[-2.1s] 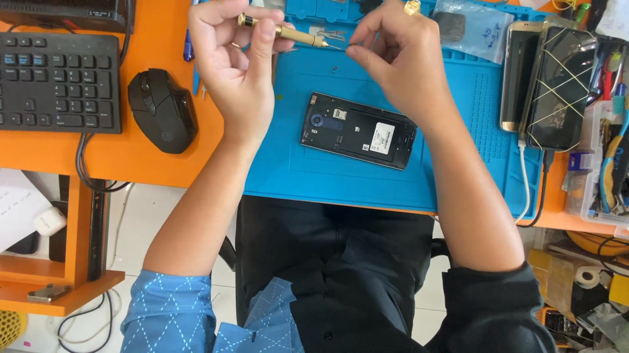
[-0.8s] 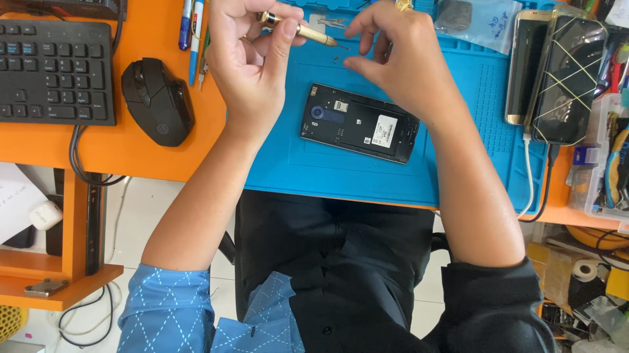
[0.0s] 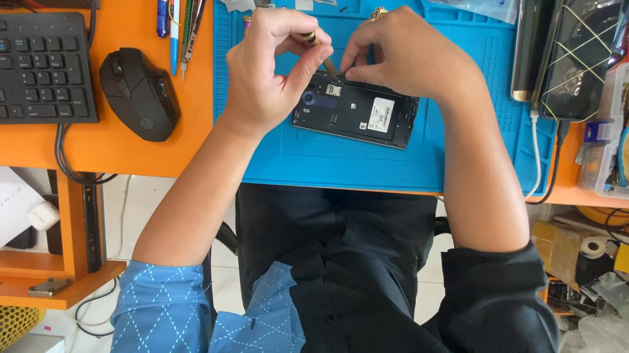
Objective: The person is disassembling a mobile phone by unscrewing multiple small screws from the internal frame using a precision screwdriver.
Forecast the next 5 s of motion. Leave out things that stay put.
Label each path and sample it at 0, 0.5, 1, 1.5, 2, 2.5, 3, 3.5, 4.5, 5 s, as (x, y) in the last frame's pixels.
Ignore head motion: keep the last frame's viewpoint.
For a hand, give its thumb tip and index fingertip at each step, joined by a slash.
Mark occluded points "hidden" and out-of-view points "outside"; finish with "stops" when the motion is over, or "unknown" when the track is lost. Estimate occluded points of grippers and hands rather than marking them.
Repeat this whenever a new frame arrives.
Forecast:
gold precision screwdriver: (322, 55) (337, 63) (338, 64) (337, 61) (337, 66) (336, 61) (309, 20) (299, 10) (291, 3) (288, 4)
left hand: (327, 48)/(310, 30) (335, 53)/(336, 43) (344, 62)/(344, 52) (339, 58)/(339, 48) (339, 60)/(341, 44) (343, 59)/(336, 49) (321, 30)/outside (311, 16)/outside (301, 11)/outside (299, 9)/outside
right hand: (348, 75)/(346, 75) (348, 75)/(348, 74) (349, 75)/(350, 74) (349, 76)/(349, 73) (349, 75)/(351, 73) (347, 74)/(350, 71) (347, 64)/(346, 64) (354, 30)/(353, 25) (334, 36)/(345, 35) (336, 39)/(343, 35)

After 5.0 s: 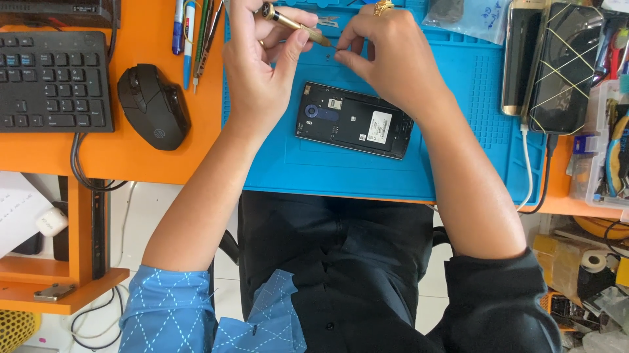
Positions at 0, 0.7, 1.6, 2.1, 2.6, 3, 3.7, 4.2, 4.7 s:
gold precision screwdriver: (295, 25) (294, 28) (329, 84) (342, 95) (345, 90) (342, 89) (341, 85) (294, 38) (304, 34)
left hand: (305, 31)/outside (303, 33)/(286, 11) (339, 89)/(332, 67) (352, 103)/(350, 86) (348, 102)/(357, 85) (346, 95)/(355, 85) (354, 100)/(356, 79) (297, 30)/(293, 19) (311, 37)/(300, 22)
right hand: (338, 56)/(344, 53) (343, 72)/(345, 56) (341, 95)/(346, 79) (342, 94)/(346, 81) (353, 92)/(353, 84) (350, 94)/(350, 86) (346, 92)/(351, 86) (348, 68)/(349, 62) (348, 58)/(346, 50)

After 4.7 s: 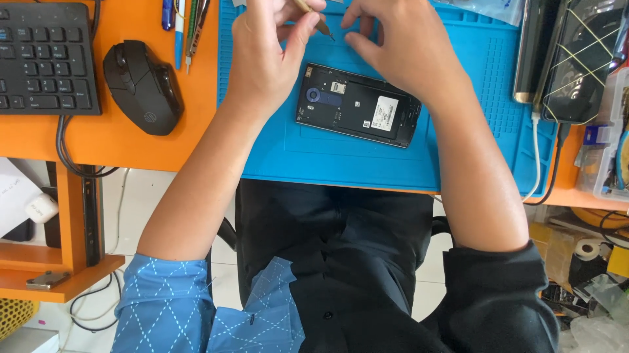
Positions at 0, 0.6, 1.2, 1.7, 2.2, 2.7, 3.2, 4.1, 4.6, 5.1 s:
gold precision screwdriver: (309, 12) (300, 3) (299, 3) (299, 4) (298, 8) (312, 41) (340, 76) (359, 87) (361, 82) (355, 81)
black phone with back cover removed: (359, 105) (359, 105) (359, 105) (359, 105) (359, 105) (372, 92) stops
left hand: (316, 15)/outside (305, 6)/outside (309, 6)/outside (308, 8)/outside (301, 8)/outside (314, 31)/(304, 20) (350, 80)/(341, 47) (362, 89)/(375, 77) (363, 92)/(375, 75) (363, 88)/(374, 70)
right hand: (354, 40)/(352, 31) (336, 44)/(346, 41) (340, 45)/(347, 41) (338, 43)/(347, 40) (340, 71)/(347, 43) (381, 71)/(369, 55) (382, 70)/(370, 52) (366, 72)/(369, 58) stops

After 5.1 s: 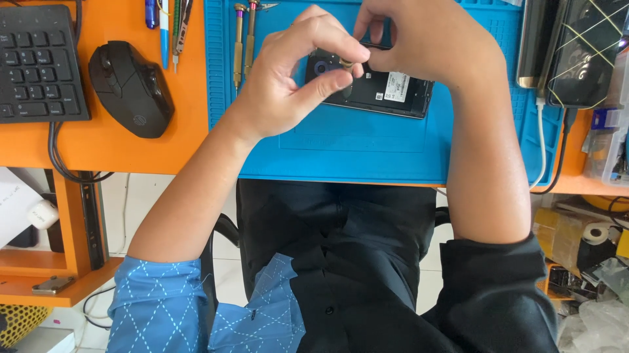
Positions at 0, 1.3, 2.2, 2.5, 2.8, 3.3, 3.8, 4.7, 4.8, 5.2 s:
gold precision screwdriver: (346, 72) (291, 4) (295, 4) (296, 4) (296, 4) (297, 7) (308, 58) (325, 58) stops
left hand: (354, 79)/(365, 59) (293, 1)/outside (294, 2)/outside (293, 3)/outside (293, 2)/outside (294, 4)/outside (317, 60)/(316, 41) (330, 65)/(343, 51) (331, 70)/(344, 53) (332, 74)/(339, 58)
right hand: (361, 60)/(364, 43) (366, 55)/(359, 47) (333, 35)/(338, 26) (333, 36)/(343, 30) (333, 35)/(342, 30) (335, 37)/(342, 34) (340, 37)/(344, 33) (340, 39)/(344, 37) (335, 35)/(343, 37) (342, 32)/(341, 38)

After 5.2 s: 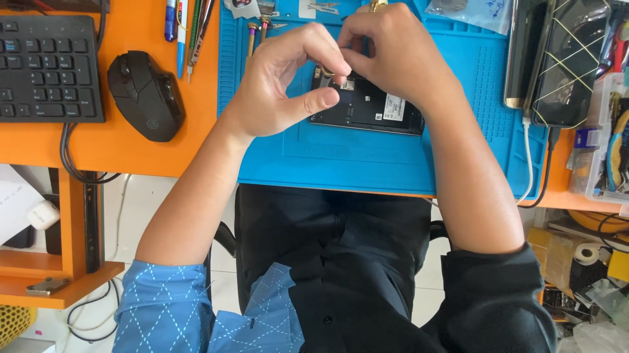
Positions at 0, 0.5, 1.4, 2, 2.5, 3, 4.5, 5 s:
gold precision screwdriver: (329, 75) (328, 78) (329, 81) hidden hidden outside hidden hidden
right hand: (346, 52)/(345, 57) (336, 53)/(342, 55) (339, 39)/(338, 48) (341, 36)/(348, 34) (343, 28)/(355, 29) (334, 32)/(349, 32) (369, 79)/(366, 66) (370, 79)/(363, 66)

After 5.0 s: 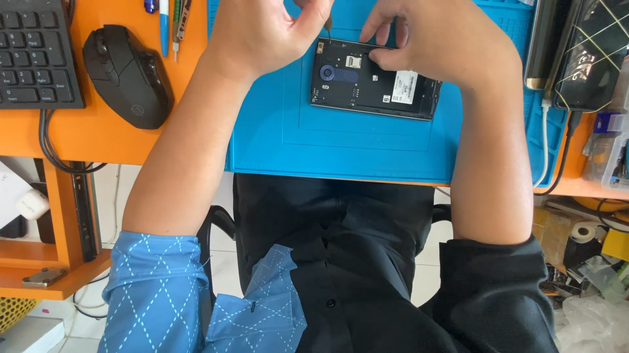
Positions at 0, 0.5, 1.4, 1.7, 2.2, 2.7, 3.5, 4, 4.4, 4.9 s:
gold precision screwdriver: hidden hidden outside outside outside outside (336, 17) outside outside outside
black phone with back cover removed: (374, 79) (375, 79) (375, 81) (376, 83) (377, 80) (393, 17) (363, 71) (374, 99) (384, 81) (389, 73)
right hand: (378, 58)/(370, 42) (374, 55)/(369, 40) (373, 59)/(366, 46) (372, 60)/(365, 46) (377, 59)/(363, 43) outside (384, 35)/outside (390, 73)/(424, 76) (407, 56)/(432, 61) (410, 54)/(418, 39)

